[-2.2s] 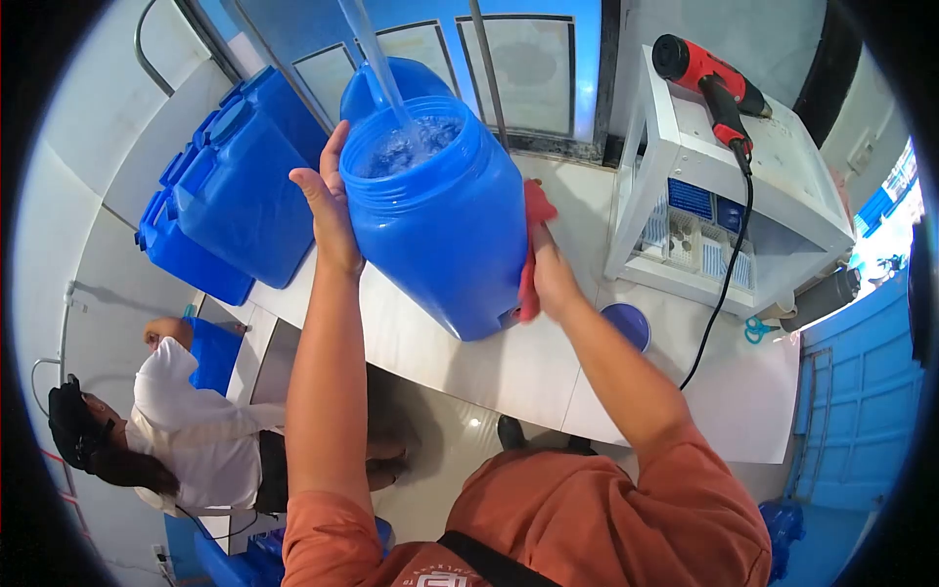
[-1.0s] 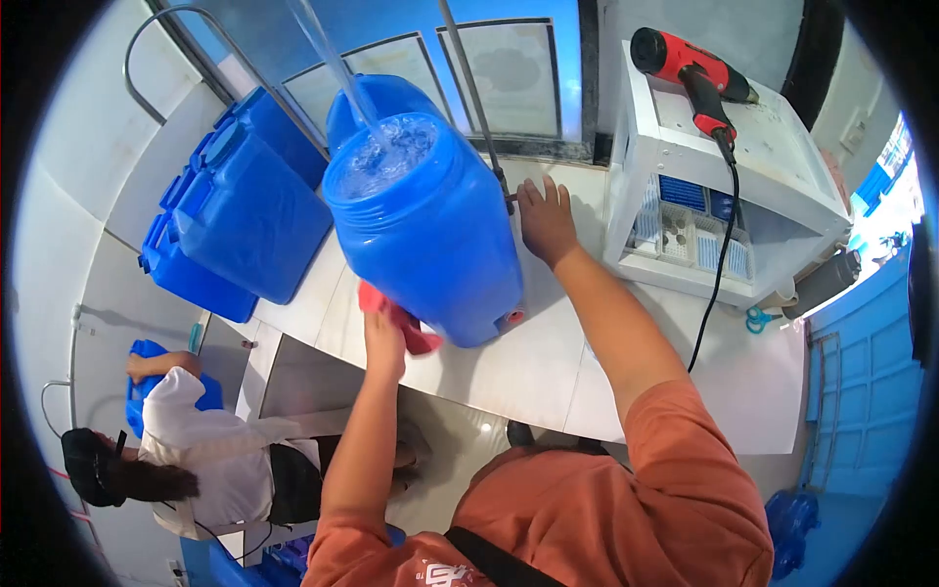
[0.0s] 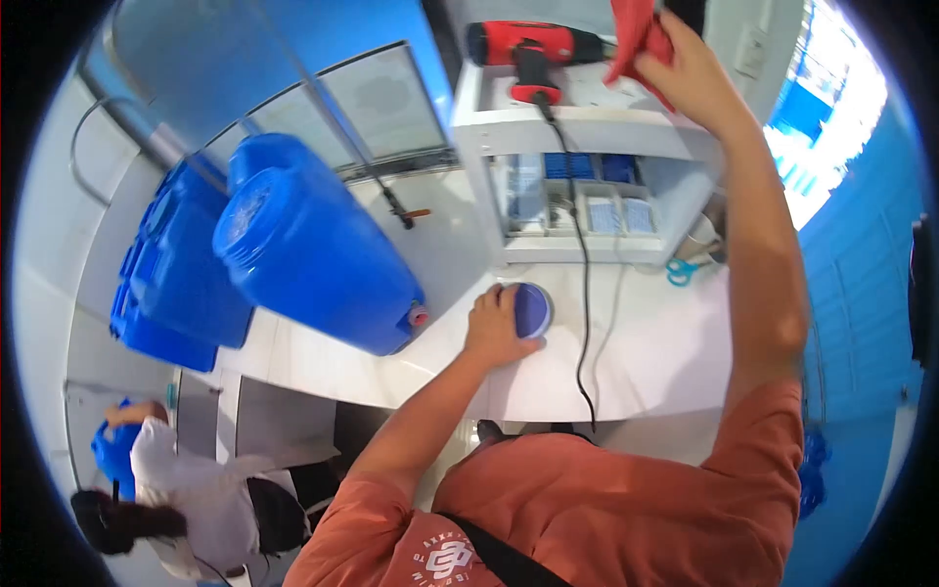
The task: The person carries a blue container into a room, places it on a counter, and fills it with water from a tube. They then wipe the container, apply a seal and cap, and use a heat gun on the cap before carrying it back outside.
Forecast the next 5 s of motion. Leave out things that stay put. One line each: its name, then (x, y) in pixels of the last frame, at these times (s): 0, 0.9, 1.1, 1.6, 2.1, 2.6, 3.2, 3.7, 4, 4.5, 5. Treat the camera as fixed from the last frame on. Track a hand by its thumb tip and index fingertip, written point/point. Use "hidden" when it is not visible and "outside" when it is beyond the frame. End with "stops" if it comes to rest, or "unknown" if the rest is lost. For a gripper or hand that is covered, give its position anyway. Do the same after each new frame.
blue water jug with red spigot: (315, 252) (315, 252) (315, 252) (315, 252) (315, 252) (315, 252) (346, 295) (474, 482) (520, 509) (570, 492) (708, 408)
red cloth: (637, 41) (629, 90) (629, 90) (629, 90) (629, 90) (629, 90) (629, 90) (629, 90) (629, 90) hidden hidden
large purple lid with white seal: (525, 310) (254, 196) (260, 203) (244, 213) (254, 213) (266, 211) (252, 243) (391, 541) (469, 517) (605, 482) (735, 387)
left hand: (539, 341)/(512, 286) (261, 207)/(255, 179) (269, 206)/(239, 185) (236, 269)/(220, 185) (241, 267)/(196, 171) (248, 254)/(223, 156) (250, 191)/(243, 193) (244, 430)/(240, 416) (424, 546)/(430, 525) (562, 500)/(555, 487) (733, 407)/(728, 406)
right hand: (639, 59)/(638, 32) (258, 173)/(266, 161) (260, 179)/(252, 170) (258, 197)/(277, 170) (255, 139)/(262, 153) (260, 173)/(261, 174) (421, 357)/(440, 325) (537, 484)/(538, 430) (565, 490)/(570, 455) outside outside

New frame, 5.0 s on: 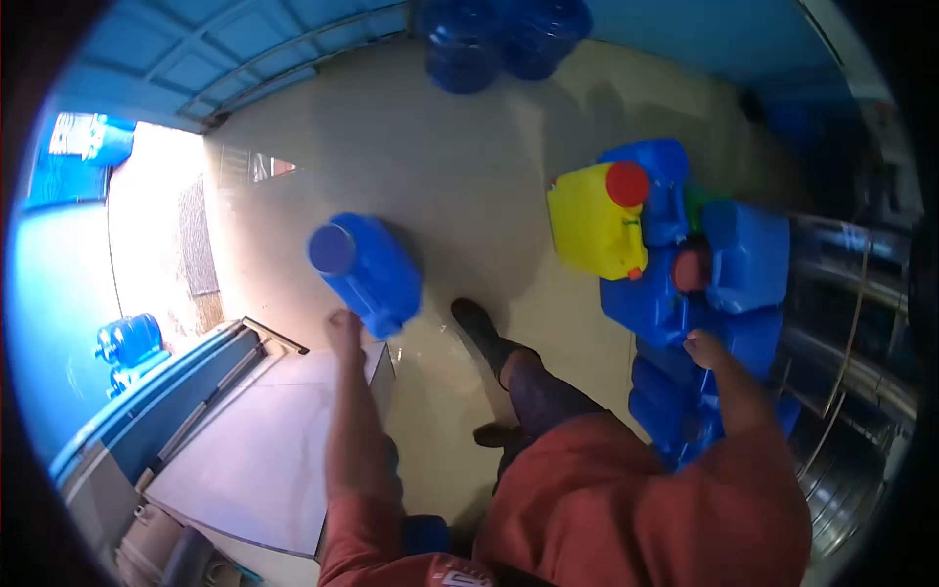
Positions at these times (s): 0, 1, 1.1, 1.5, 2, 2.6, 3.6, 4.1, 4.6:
blue water jug with red spigot: (370, 273) (287, 132) stops
large purple lid with white seal: (330, 248) (252, 92) stops
blue water jug with green writing: hidden (750, 438) (750, 438) (750, 438) (750, 438) (763, 466) (791, 454) (782, 476) (676, 465)
large blue lid: hidden hidden hidden (728, 444) (728, 444) (777, 451) (820, 454) (758, 539) outside
left hand: (350, 308)/(350, 311) (405, 430)/(405, 413) (422, 433)/(421, 425) (477, 422)/(472, 403) (570, 428)/(565, 409) (673, 417)/(677, 402) (806, 490)/(833, 484) (729, 582)/outside outside
right hand: (683, 344)/(686, 339) (601, 509)/(602, 509) (590, 519)/(590, 516) (611, 510)/(612, 502) (668, 491)/(674, 488) (755, 488)/(752, 487) (817, 488)/(825, 471) (789, 509)/(804, 479) (626, 514)/(629, 484)

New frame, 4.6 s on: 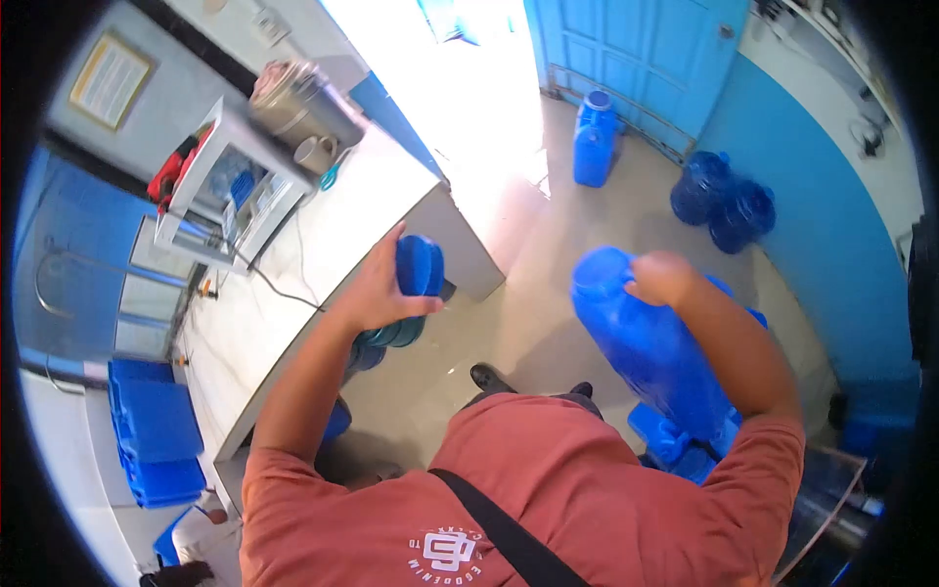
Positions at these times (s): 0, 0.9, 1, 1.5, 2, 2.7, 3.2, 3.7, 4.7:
blue water jug with green writing: (660, 345) (752, 265) (748, 255) (543, 261) (238, 369) (170, 350) (157, 310) (147, 324) (157, 327)
large blue lid: (418, 267) (344, 228) (346, 224) (331, 226) stops
small blue screw cap: hidden hidden hidden hidden (268, 345) (137, 383) (131, 336) (128, 335) (123, 324)
left hand: (435, 307)/(399, 225) (358, 244)/(325, 211) (359, 237)/(327, 208) (356, 302)/(332, 279) (215, 420)/(186, 410) (148, 382)/(129, 377) (140, 334)/(124, 337) (143, 327)/(127, 331) (188, 258)/(186, 257)
right hand: (630, 290)/(642, 281) (653, 272)/(663, 265) (647, 264)/(656, 257) (522, 268)/(516, 257) (224, 345)/(226, 329) (229, 266)/(233, 265) (242, 161)/(245, 153) (247, 165)/(250, 155) (192, 251)/(198, 246)

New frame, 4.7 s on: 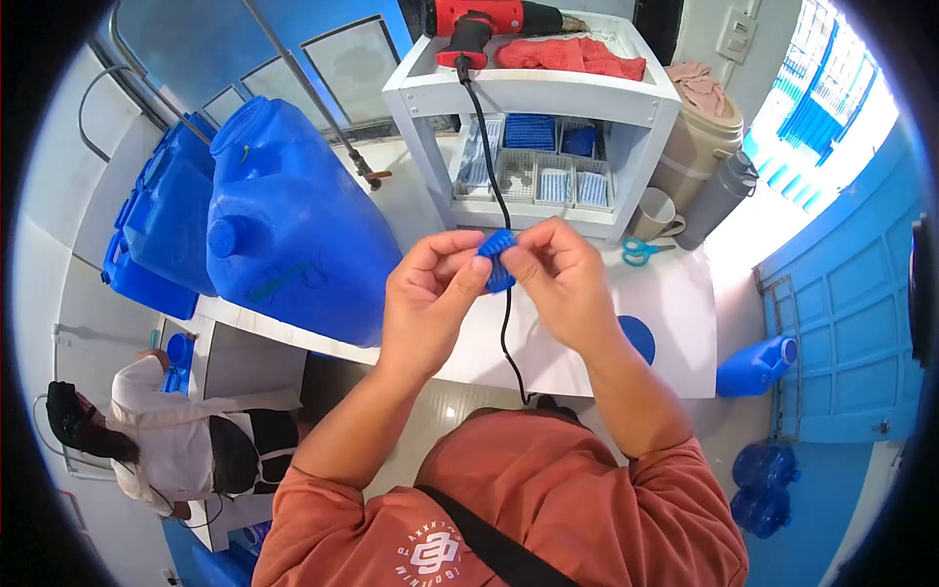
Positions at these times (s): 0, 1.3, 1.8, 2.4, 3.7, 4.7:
blue printed shrink seal: (497, 260) (249, 163) (246, 164) (248, 163) (167, 237) (191, 255)
red and black heat gun: (484, 19) (484, 19) (484, 19) (484, 19) (484, 19) outside
left hand: (486, 263)/(478, 246) (249, 241)/(217, 227) (239, 257)/(222, 225) (254, 248)/(210, 233) (151, 247)/(154, 236) (179, 257)/(178, 254)
right hand: (506, 261)/(514, 252) (254, 152)/(271, 151) (252, 156)/(269, 155) (255, 154)/(272, 152) (274, 117)/(303, 83) outside

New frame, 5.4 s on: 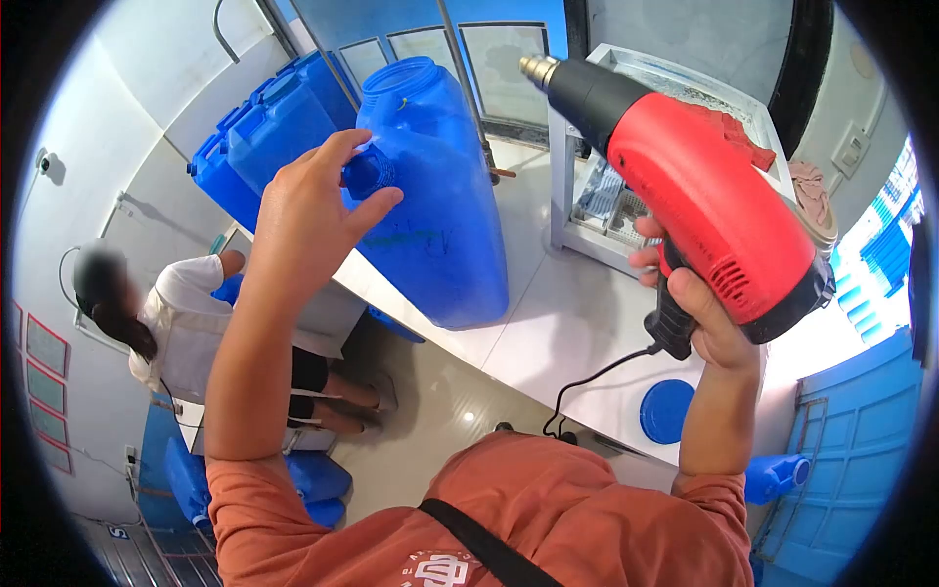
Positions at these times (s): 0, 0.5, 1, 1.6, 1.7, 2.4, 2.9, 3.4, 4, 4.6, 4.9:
small blue screw cap: (367, 175) (367, 175) (367, 175) (367, 175) (367, 175) (391, 161) (557, 270) (603, 306) (578, 330) (535, 291) (489, 282)
blue printed shrink seal: (368, 169) (364, 181) (367, 176) (315, 158) (321, 134) (307, 164) hidden hidden (585, 311) (532, 290) (487, 282)
red and black heat gun: (697, 198) (668, 244) (687, 86) (627, 84) stops
left hand: (383, 194)/(366, 144) (368, 204)/(381, 156) (368, 204)/(383, 154) (330, 157)/(325, 143) (321, 127)/(328, 118) (327, 161)/(289, 160) (535, 269)/(559, 278) (564, 284)/(616, 291) (572, 325)/(580, 309) (516, 307)/(507, 281) (474, 297)/(472, 283)
right hand: (674, 271)/(675, 206) (676, 330)/(655, 262) (661, 120)/(663, 131) (498, 104)/(514, 54) (406, 178)/(437, 117) (405, 189)/(378, 149) (565, 311)/(576, 297) (624, 326)/(632, 307) (591, 323)/(595, 322) (548, 289)/(560, 286) (498, 299)/(521, 278)

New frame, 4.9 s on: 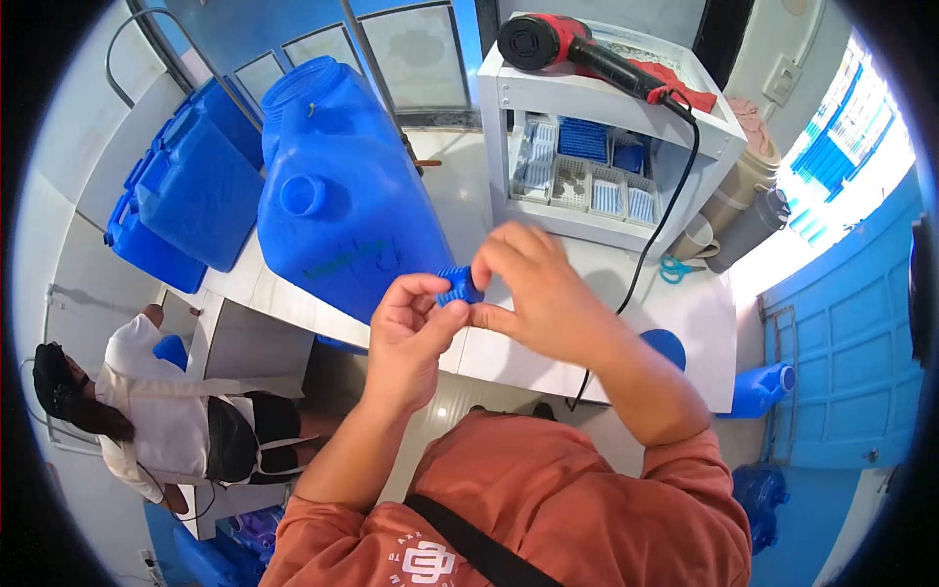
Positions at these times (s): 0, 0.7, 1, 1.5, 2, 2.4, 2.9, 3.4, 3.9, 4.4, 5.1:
small blue screw cap: (461, 286) (435, 296) (469, 250) (528, 205) (537, 208) (515, 239) (526, 248) (262, 211) (297, 192) (297, 185) (297, 180)
blue printed shrink seal: (458, 286) (434, 309) (467, 270) (527, 224) (534, 225) (523, 235) (525, 253) (266, 210) (286, 195) (302, 184) (300, 184)
red and black heat gun: (558, 44) (608, 10) (795, 209) (702, 368) (687, 373) (698, 369) (691, 349) (657, 34) (553, 30) stops
left hand: (448, 306)/(440, 291) (395, 321)/(393, 275) (419, 264)/(430, 226) (481, 206)/(519, 203) (487, 207)/(518, 196) (538, 254)/(508, 216) (503, 259)/(516, 218) (272, 233)/(259, 172) (310, 211)/(283, 173) (302, 220)/(295, 167) (301, 243)/(298, 116)
right hand: (475, 303)/(494, 272) (615, 47)/(631, 41) (759, 350)/(737, 232) (677, 439)/(680, 421) (674, 430)/(675, 407) (683, 432)/(680, 410) (711, 391)/(684, 383) (642, 55)/(640, 61) (436, 55)/outside (358, 242)/(344, 127) (372, 225)/(349, 125)

